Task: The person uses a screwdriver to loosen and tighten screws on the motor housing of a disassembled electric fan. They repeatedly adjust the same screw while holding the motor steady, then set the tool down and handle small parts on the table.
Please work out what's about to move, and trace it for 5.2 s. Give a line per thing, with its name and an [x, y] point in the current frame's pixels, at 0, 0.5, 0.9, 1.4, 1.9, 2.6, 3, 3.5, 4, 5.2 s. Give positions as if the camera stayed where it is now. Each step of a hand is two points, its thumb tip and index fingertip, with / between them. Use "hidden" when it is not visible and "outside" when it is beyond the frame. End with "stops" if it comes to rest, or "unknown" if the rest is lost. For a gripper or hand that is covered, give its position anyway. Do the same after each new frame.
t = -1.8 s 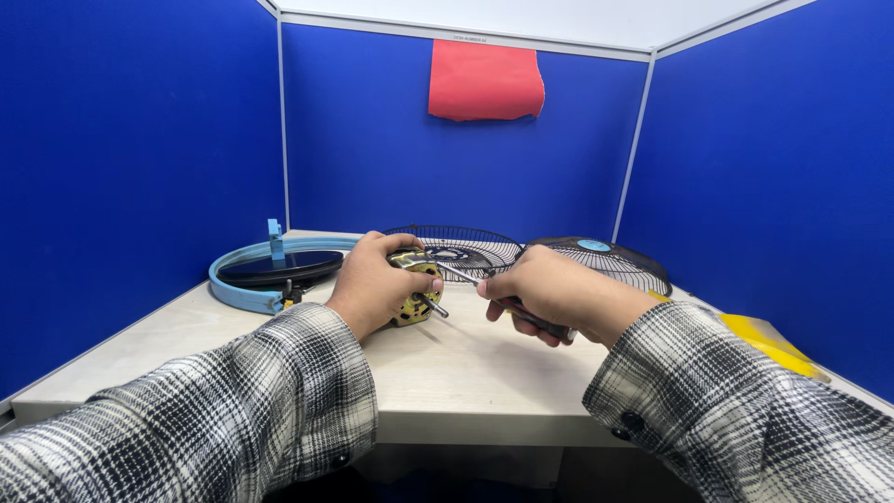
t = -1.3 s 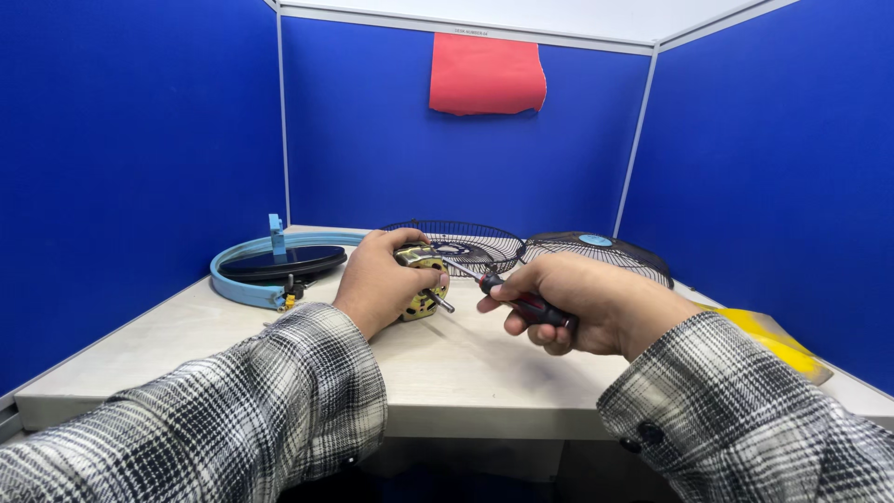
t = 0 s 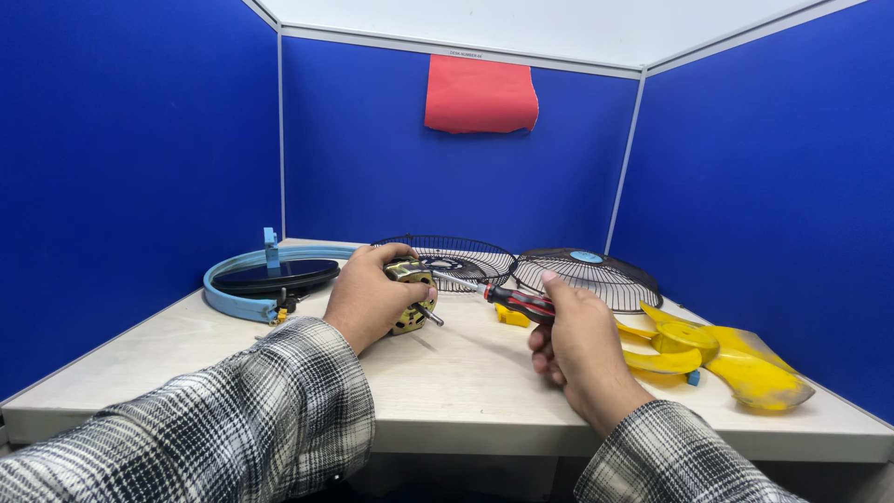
red and black screwdriver: [508, 298] [505, 287] [506, 287] [503, 320] [501, 317] [505, 314] [508, 315] [510, 314] [509, 314] [508, 299]
right hand: [537, 271]/[537, 298] [529, 289]/[537, 290] [541, 309]/[540, 294] [508, 294]/[518, 308] [512, 322]/[512, 312] [522, 315]/[502, 306] [528, 309]/[510, 309] [534, 306]/[517, 308] [533, 306]/[518, 310] [550, 298]/[534, 295]

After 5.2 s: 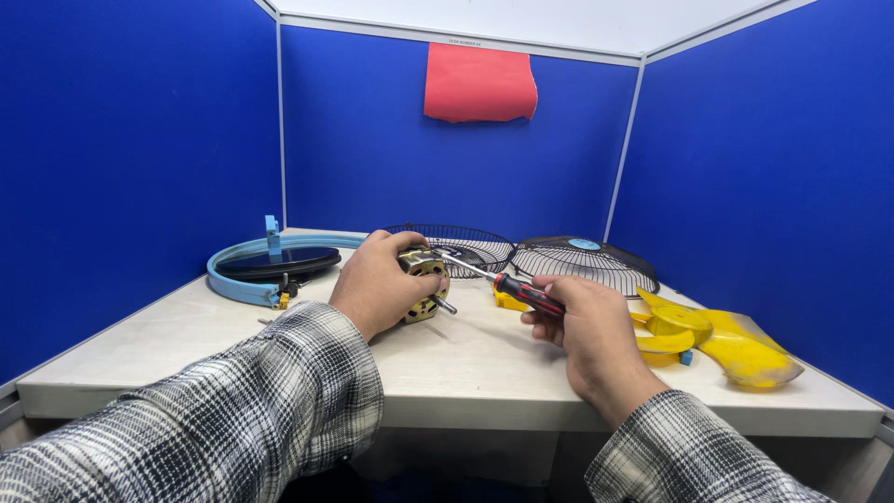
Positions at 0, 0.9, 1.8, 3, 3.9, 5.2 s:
right hand: [553, 286]/[537, 283] [535, 287]/[531, 293] [515, 309]/[523, 288] [537, 282]/[554, 283] [537, 275]/[569, 288] [536, 258]/[550, 280]

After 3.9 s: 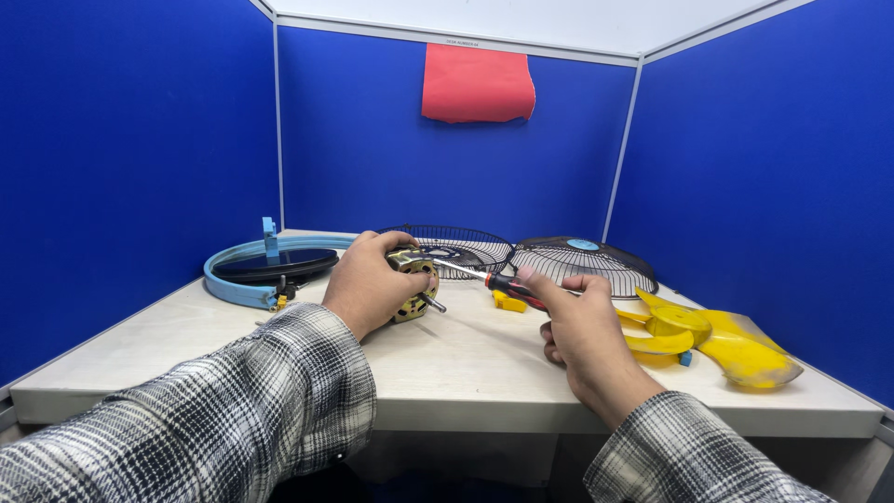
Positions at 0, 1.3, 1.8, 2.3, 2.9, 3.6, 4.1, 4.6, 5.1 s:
red and black screwdriver: [503, 284] [501, 285] [506, 284] [505, 290] [500, 296] [466, 303] [475, 311] stops
brass-colored fan motor: [409, 284] [407, 284] [407, 285] [409, 285] [408, 284] [422, 291] [436, 296] stops
left hand: [436, 281]/[411, 248] [435, 282]/[410, 250] [435, 283]/[409, 250] [436, 285]/[408, 249] [435, 282]/[410, 249] [450, 287]/[419, 253] [466, 293]/[433, 256] stops
right hand: [532, 276]/[564, 287] [531, 258]/[545, 280] [530, 290]/[564, 276] [538, 281]/[566, 281] [514, 317]/[511, 288] [476, 306]/[483, 309] [459, 261]/[461, 277] stops

